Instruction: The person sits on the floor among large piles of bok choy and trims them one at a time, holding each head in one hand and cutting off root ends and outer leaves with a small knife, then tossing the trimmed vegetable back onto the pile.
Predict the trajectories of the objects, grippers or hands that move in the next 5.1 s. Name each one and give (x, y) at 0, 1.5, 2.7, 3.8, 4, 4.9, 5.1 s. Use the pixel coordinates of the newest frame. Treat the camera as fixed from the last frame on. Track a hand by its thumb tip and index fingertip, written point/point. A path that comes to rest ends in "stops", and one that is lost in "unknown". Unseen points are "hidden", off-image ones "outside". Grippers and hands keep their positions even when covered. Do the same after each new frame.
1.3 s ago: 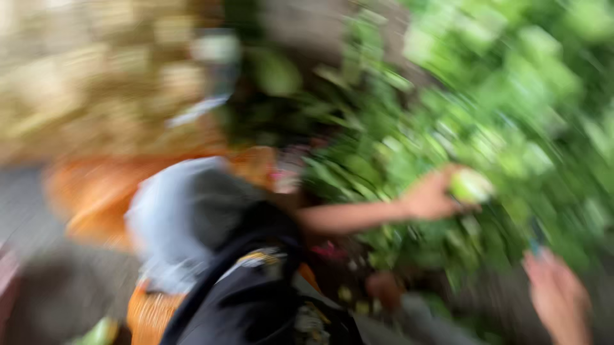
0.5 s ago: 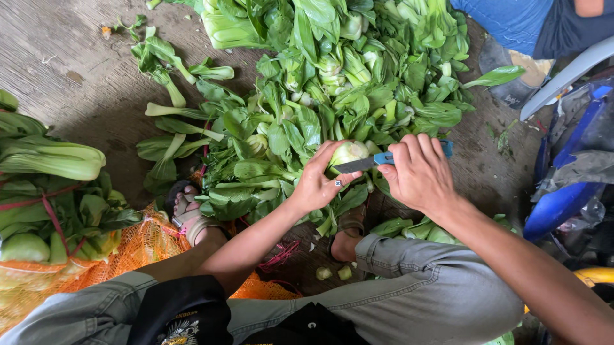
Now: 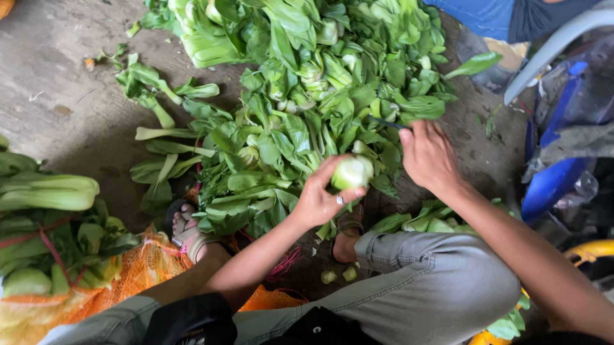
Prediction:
small knife with blue handle: (393, 126) (368, 155) (365, 163) (373, 154) (375, 153) (373, 174) (374, 170)
slender bok choy head: (351, 174) (333, 164) (336, 160) (335, 160) (348, 159) (350, 176) (353, 184)
left hand: (361, 193)/(352, 159) (336, 181)/(326, 145) (347, 177)/(336, 143) (349, 176)/(332, 144) (350, 182)/(340, 145) (344, 192)/(351, 163) (346, 199)/(354, 169)
right hand: (403, 128)/(410, 123) (353, 171)/(360, 143) (378, 167)/(378, 155) (352, 181)/(354, 153) (351, 177)/(355, 143) (372, 180)/(387, 161) (376, 175)/(392, 167)

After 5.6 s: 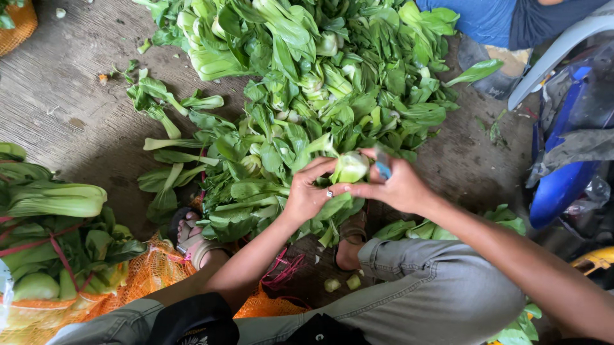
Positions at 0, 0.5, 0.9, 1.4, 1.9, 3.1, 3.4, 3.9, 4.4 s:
small knife with blue handle: (382, 167) (385, 175) (386, 158) (379, 176) hidden (411, 148) (432, 118) (415, 130) (363, 162)
slender bok choy head: (349, 170) (347, 184) (349, 162) (324, 168) (322, 203) hidden hidden hidden hidden
left hand: (348, 189)/(345, 162) (296, 148)/(304, 144) (261, 140)/(238, 119) (267, 174)/(259, 147) (264, 175)/(256, 154) (264, 156)/(262, 151) (315, 177)/(327, 168) (309, 181)/(308, 176) (338, 170)/(320, 150)
right hand: (361, 191)/(365, 159) (359, 203)/(349, 170) (362, 175)/(369, 146) (359, 189)/(361, 164) (346, 192)/(342, 163) (413, 156)/(405, 147) (428, 132)/(425, 129) (419, 141)/(415, 144) (370, 169)/(383, 160)

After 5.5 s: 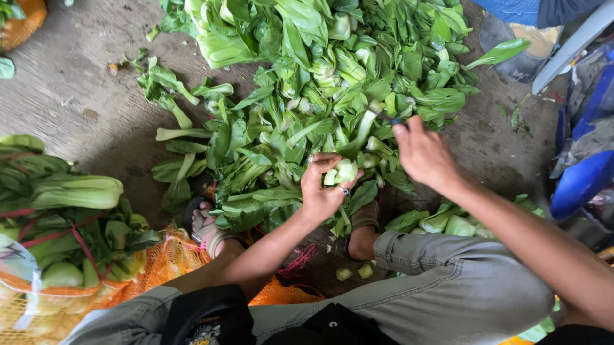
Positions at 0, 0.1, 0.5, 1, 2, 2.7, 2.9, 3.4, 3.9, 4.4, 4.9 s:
small knife with blue handle: (393, 121) (391, 126) (379, 152) (399, 153) (434, 155) (471, 153) (469, 156) (475, 147) (478, 152) (464, 153) (457, 150)
small bok choy head: (342, 172) (341, 169) (359, 160) (360, 137) hidden hidden hidden hidden hidden hidden hidden
left hand: (360, 174)/(337, 161) (360, 174)/(337, 156) (366, 180)/(343, 149) (225, 107)/(233, 105) (344, 159)/(342, 126) (279, 201)/(281, 190) (311, 182)/(307, 173) (398, 205)/(396, 207) (323, 158)/(325, 144) (350, 195)/(349, 186) (355, 172)/(348, 148)
right hand: (400, 135)/(408, 144) (404, 125)/(408, 134) (358, 168)/(362, 151) (376, 135)/(377, 112) (425, 170)/(433, 158) (460, 172)/(469, 172) (461, 176)/(472, 173) (464, 164)/(477, 161) (467, 169)/(485, 168) (454, 170)/(466, 162) (448, 167)/(461, 161)

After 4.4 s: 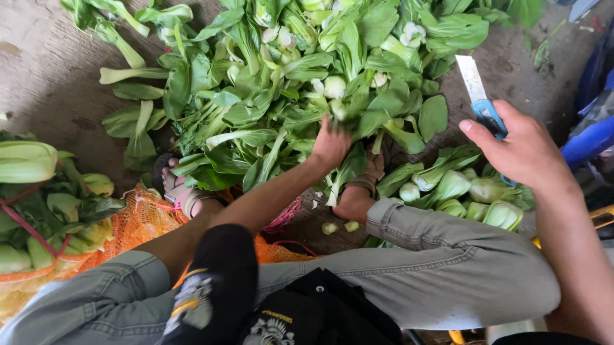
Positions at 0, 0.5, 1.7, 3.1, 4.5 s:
small knife with blue handle: (482, 103) (473, 101) (439, 104) (394, 113) (445, 75)
large bok choy head with thick white base: hidden hidden (305, 87) (350, 106) (339, 115)
left hand: (341, 145)/(341, 133) (347, 118)/(341, 88) (304, 91)/(321, 88) (368, 135)/(339, 83) (348, 143)/(335, 82)
right hand: (466, 126)/(481, 115) (458, 123)/(476, 114) (436, 119)/(440, 107) (385, 137)/(405, 89) (396, 109)/(404, 71)

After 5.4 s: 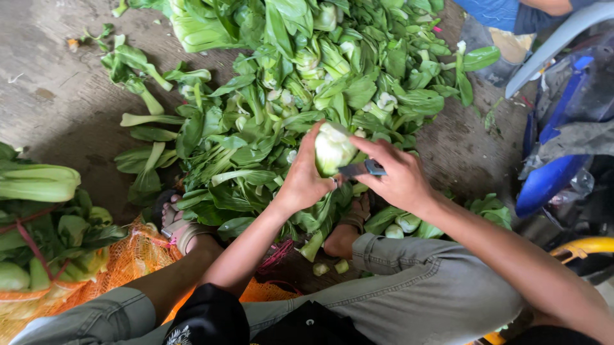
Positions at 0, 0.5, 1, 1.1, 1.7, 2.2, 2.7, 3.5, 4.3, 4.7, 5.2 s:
small knife with blue handle: (366, 168) (392, 138) (366, 180) (369, 179) (407, 132) (453, 150) (524, 304) (498, 272) (351, 142) (334, 162) (341, 158)
large bok choy head with thick white base: (334, 150) (326, 152) (339, 171) (342, 174) (344, 166) (411, 149) (500, 330) (485, 301) hidden hidden hidden
leafy bok choy head with pale base: hidden hidden hidden hidden hidden hidden hidden (360, 165) (308, 147) (314, 148) (322, 154)
left hand: (344, 176)/(319, 118) (329, 173)/(319, 124) (337, 202)/(340, 150) (338, 203)/(342, 154) (333, 187)/(342, 141) (321, 170)/(314, 125) (347, 167)/(346, 159) (348, 177)/(335, 152) (327, 161)/(312, 130) (332, 157)/(304, 133) (337, 163)/(314, 141)
right hand: (352, 174)/(358, 145) (386, 144)/(392, 132) (388, 172)/(384, 166) (390, 172)/(384, 163) (382, 157)/(377, 139) (421, 165)/(434, 137) (518, 326)/(522, 298) (491, 291)/(499, 273) (364, 143)/(363, 152) (349, 170)/(364, 165) (357, 157)/(374, 154)

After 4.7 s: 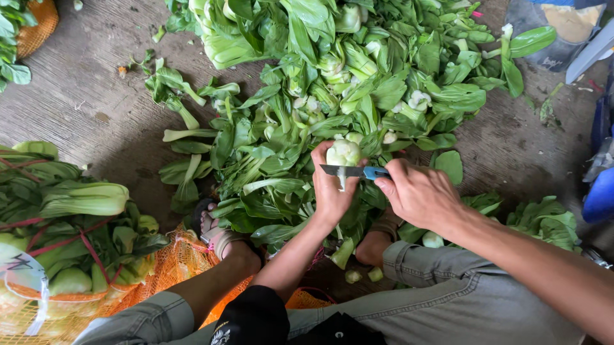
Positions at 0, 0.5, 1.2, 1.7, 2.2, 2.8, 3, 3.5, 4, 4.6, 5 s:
small knife with blue handle: (365, 172) (372, 167) (441, 142) (395, 193) (402, 151) (411, 168) (421, 164) (453, 134) (483, 142) hidden hidden
leafy bok choy head with pale base: (343, 158) (351, 164) (374, 169) (354, 194) (353, 196) (378, 186) (389, 178) (409, 153) (435, 157) (364, 146) hidden
left hand: (362, 166)/(333, 144) (368, 173)/(343, 151) (380, 189)/(375, 148) (348, 207)/(363, 176) (347, 211)/(367, 180) (369, 196)/(380, 170) (331, 155)/(334, 152) (281, 138)/(296, 165) (310, 151)/(281, 131) (299, 181)/(291, 146) (309, 161)/(303, 141)
right hand: (381, 181)/(396, 174) (389, 167)/(407, 162) (417, 155)/(427, 130) (416, 185)/(421, 183) (432, 158)/(433, 155) (384, 208)/(383, 160) (389, 200)/(389, 160) (417, 161)/(441, 124) (444, 168)/(462, 137) (408, 133)/(404, 87) unknown

